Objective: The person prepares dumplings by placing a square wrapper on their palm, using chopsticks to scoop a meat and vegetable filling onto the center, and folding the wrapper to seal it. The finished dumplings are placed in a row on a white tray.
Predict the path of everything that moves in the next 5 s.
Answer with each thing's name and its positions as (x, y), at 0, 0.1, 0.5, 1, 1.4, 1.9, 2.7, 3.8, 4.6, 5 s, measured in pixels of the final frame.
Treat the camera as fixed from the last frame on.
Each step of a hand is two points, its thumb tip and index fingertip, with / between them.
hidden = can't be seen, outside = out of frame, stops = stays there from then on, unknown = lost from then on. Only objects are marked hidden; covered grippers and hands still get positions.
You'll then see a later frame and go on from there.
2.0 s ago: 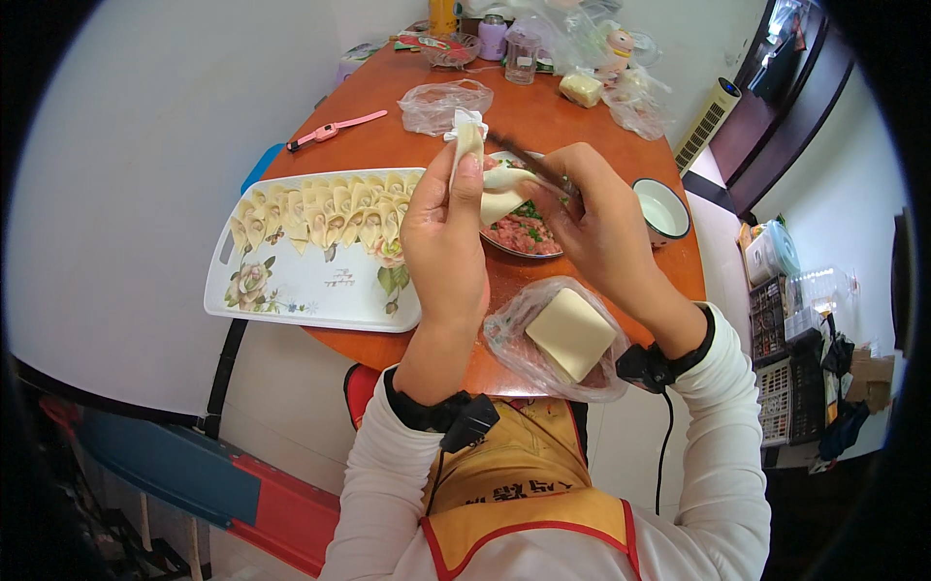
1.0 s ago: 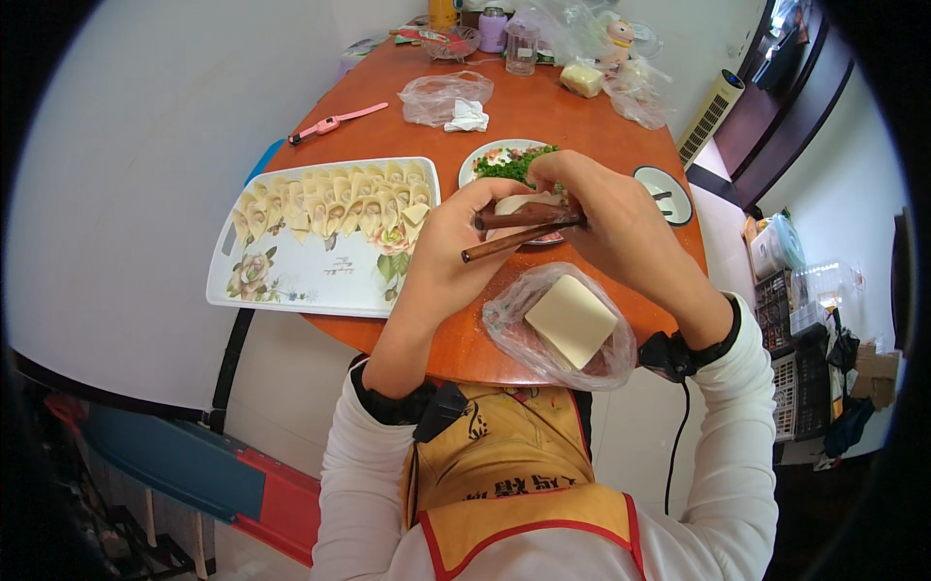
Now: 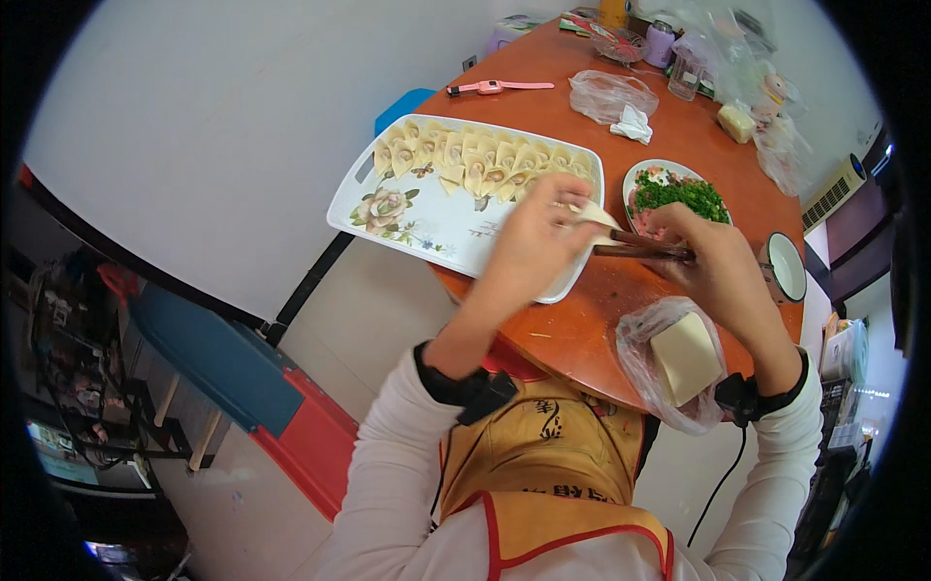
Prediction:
dark wooden chopsticks: (662, 250) (687, 245) (724, 264) (739, 286) (741, 291) (742, 298) (741, 300) (711, 387) (712, 390) (718, 397)
folded dumpling: (594, 221) (527, 191) (421, 160) (419, 161) (419, 153) hidden hidden hidden hidden (423, 160)
left hand: (587, 235)/(588, 188) (528, 200)/(522, 166) (420, 158)/(427, 149) (416, 156)/(430, 144) (417, 157)/(427, 138) (450, 180)/(453, 162) (450, 158)/(459, 158) (437, 155)/(442, 145) (537, 209)/(550, 184) (572, 246)/(589, 221)
right hand: (658, 258)/(662, 228) (674, 252)/(682, 222) (715, 272)/(721, 245) (733, 297)/(736, 272) (740, 305)/(743, 281) (742, 309)/(744, 288) (741, 310)/(744, 296) (693, 410)/(693, 382) (695, 406)/(695, 392) (697, 406)/(693, 394)

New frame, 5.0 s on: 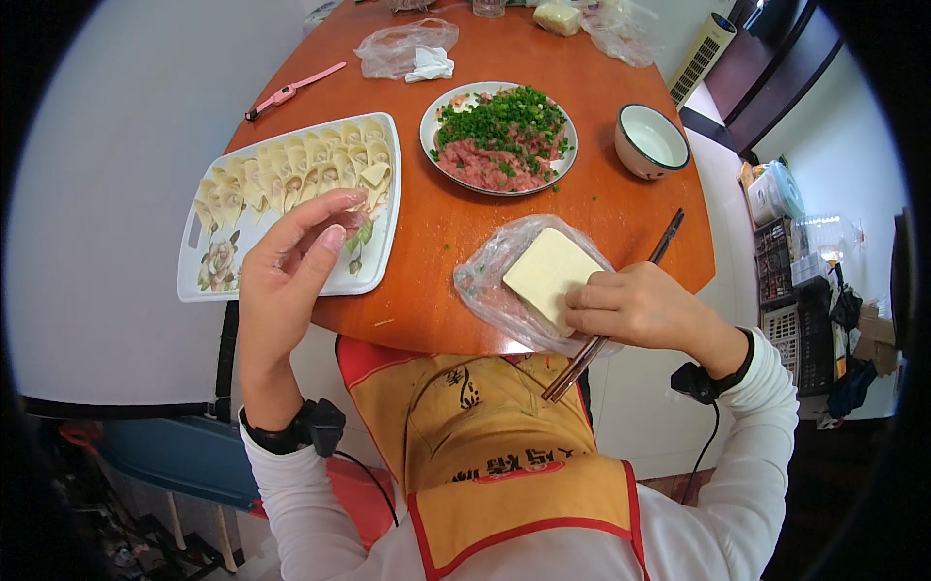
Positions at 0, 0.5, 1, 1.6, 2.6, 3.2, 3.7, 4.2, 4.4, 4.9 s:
dark wooden chopsticks: (617, 308) (630, 163) (711, 91) (632, 107) (644, 110) (625, 121) (641, 129) (637, 131) (634, 129) (634, 145)
square dumpling wrapper: (556, 277) (566, 211) (520, 235) (439, 138) (440, 150) (440, 150) (440, 149) (440, 150) (441, 150) (459, 153)
left hand: (338, 233)/(353, 196) (460, 248)/(488, 226) (490, 226)/(516, 195) (398, 130)/(430, 101) (400, 133)/(431, 111) unknown
right hand: (595, 326)/(582, 316) (590, 188)/(590, 184) (667, 65)/(629, 84) (600, 89)/(605, 106) (633, 85)/(635, 103) (603, 100)/(604, 116) (641, 101)/(637, 117) (612, 109)/(612, 125) (624, 104)/(619, 120) (645, 137)/(643, 136)

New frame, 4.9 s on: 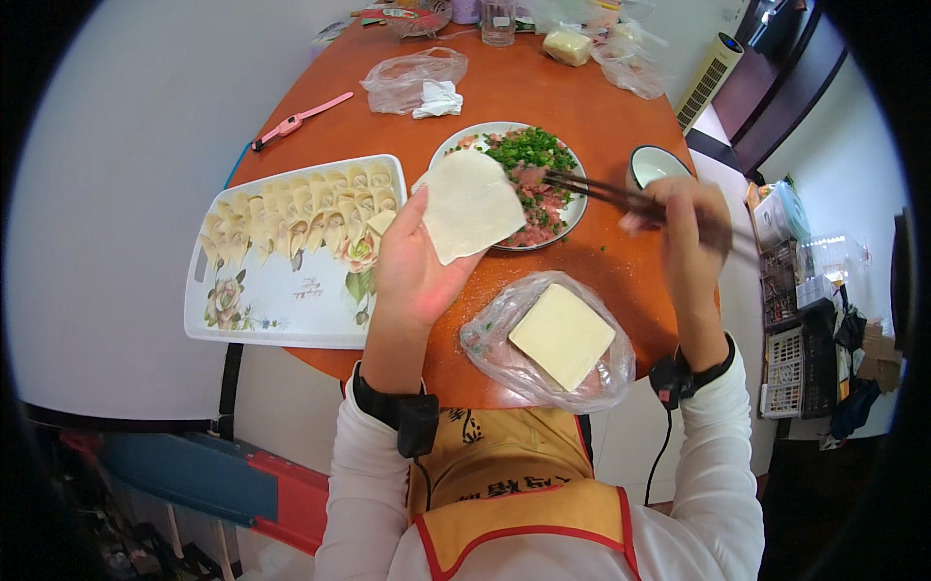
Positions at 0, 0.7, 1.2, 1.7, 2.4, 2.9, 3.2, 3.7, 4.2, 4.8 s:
dark wooden chopsticks: (647, 208) (603, 333) (579, 308) (646, 360) (587, 287) (582, 267) (709, 180) (730, 175) (655, 227) (593, 169)
square dumpling wrapper: (468, 203) (471, 224) (487, 243) (470, 228) (539, 289) (566, 306) (562, 285) (534, 258) (537, 248) (512, 179)
left hand: (423, 186)/(465, 165) (428, 204)/(466, 183) (436, 210)/(487, 187) (426, 201)/(473, 177) (563, 299)/(585, 250) (591, 298)/(611, 292) (558, 262)/(590, 254) (541, 237)/(560, 219) (543, 226)/(561, 214) (504, 156)/(540, 114)
right hand: (658, 200)/(657, 196) (584, 360)/(602, 351) (578, 320)/(572, 314) (611, 366)/(625, 352) (584, 279)/(572, 262) (578, 290)/(578, 254) (699, 183)/(710, 180) (720, 181)/(722, 176) (645, 234)/(650, 218) (544, 225)/(543, 195)

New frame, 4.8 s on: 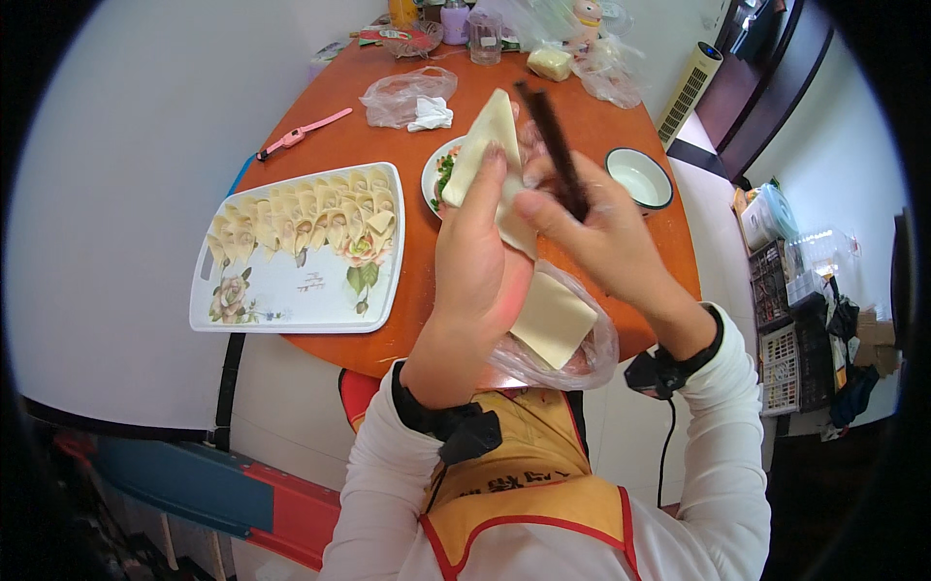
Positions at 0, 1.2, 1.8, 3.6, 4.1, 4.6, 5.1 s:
dark wooden chopsticks: (560, 157) (541, 223) (532, 210) (632, 206) (606, 331) (597, 348) (599, 343)
square dumpling wrapper: (492, 163) (507, 221) (495, 231) (261, 246) stops
left hand: (486, 148)/(516, 116) (522, 246)/(518, 195) (515, 238)/(510, 200) unknown
right hand: (521, 202)/(521, 182) (537, 219)/(518, 180) (532, 224)/(537, 202) (621, 217)/(616, 203) (609, 331)/(590, 312) (585, 365)/(564, 342) (595, 353)/(575, 344)

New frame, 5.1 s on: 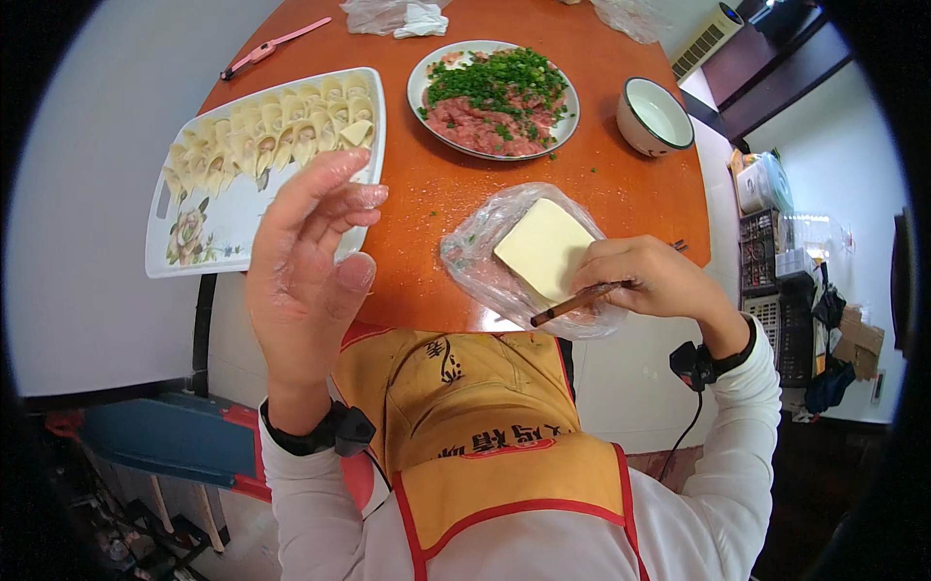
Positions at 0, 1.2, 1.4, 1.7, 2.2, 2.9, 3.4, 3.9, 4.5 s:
dark wooden chopsticks: (608, 289) (596, 270) (625, 204) (665, 132) (742, 76) (669, 87) (662, 92) (652, 93) (623, 145)
square dumpling wrapper: (547, 250) (546, 251) (554, 231) (596, 170) (492, 215) (420, 125) (430, 117) (430, 119) (462, 124)
left hand: (362, 259)/(327, 156) (389, 252)/(386, 195) (474, 276)/(490, 228) (549, 248)/(566, 228) (468, 196)/(516, 171) (387, 105)/(418, 81) (394, 89)/(431, 73) (397, 92)/(431, 71) (404, 89)/(464, 74)
right hand: (602, 300)/(581, 288) (584, 283)/(575, 264) (592, 222)/(589, 220) (625, 130)/(622, 139) (732, 32)/(680, 34) (626, 60)/(627, 81) (658, 61)/(652, 82) (639, 62)/(638, 88) (633, 165)/(639, 150)

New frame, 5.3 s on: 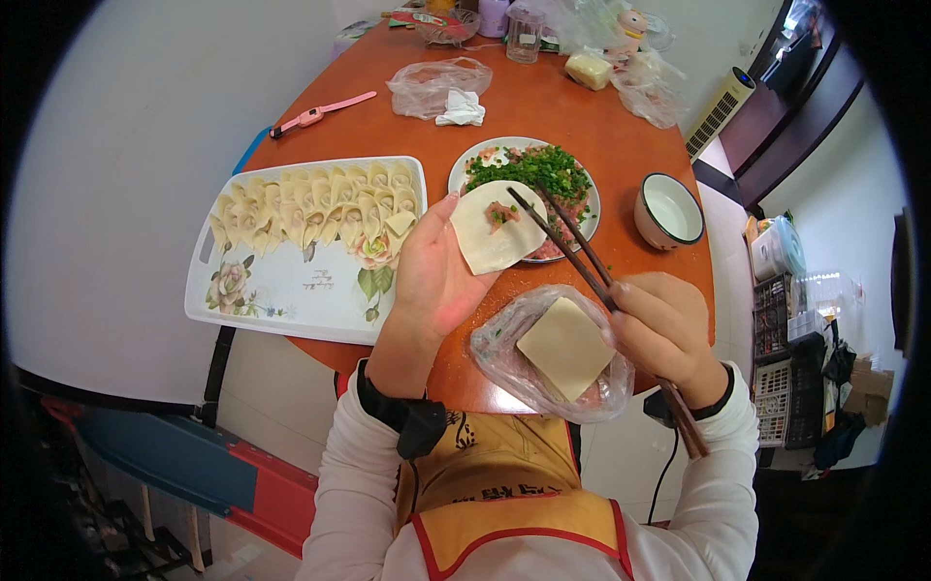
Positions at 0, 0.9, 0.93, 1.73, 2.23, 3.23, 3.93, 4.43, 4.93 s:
dark wooden chopsticks: (614, 302) (652, 298) (640, 305) (571, 239) (707, 196) (678, 245) (590, 191) (604, 274) (591, 255)
square dumpling wrapper: (498, 225) (527, 248) (531, 251) (548, 283) (559, 270) (568, 257) (532, 164) (541, 216) (530, 253)
left hand: (448, 193)/(498, 181) (498, 214)/(544, 205) (504, 219)/(551, 210) (569, 280)/(587, 265) (569, 261)/(596, 250) (590, 240)/(603, 231) (529, 160)/(561, 117) (531, 202)/(539, 187) (553, 275)/(560, 228)
right hand: (596, 331)/(616, 317) (622, 303)/(615, 277) (620, 300)/(608, 278) (570, 261)/(565, 233) (702, 204)/(708, 203) (664, 252)/(672, 240) (551, 245)/(556, 217) (587, 230)/(578, 207) (585, 253)/(580, 217)

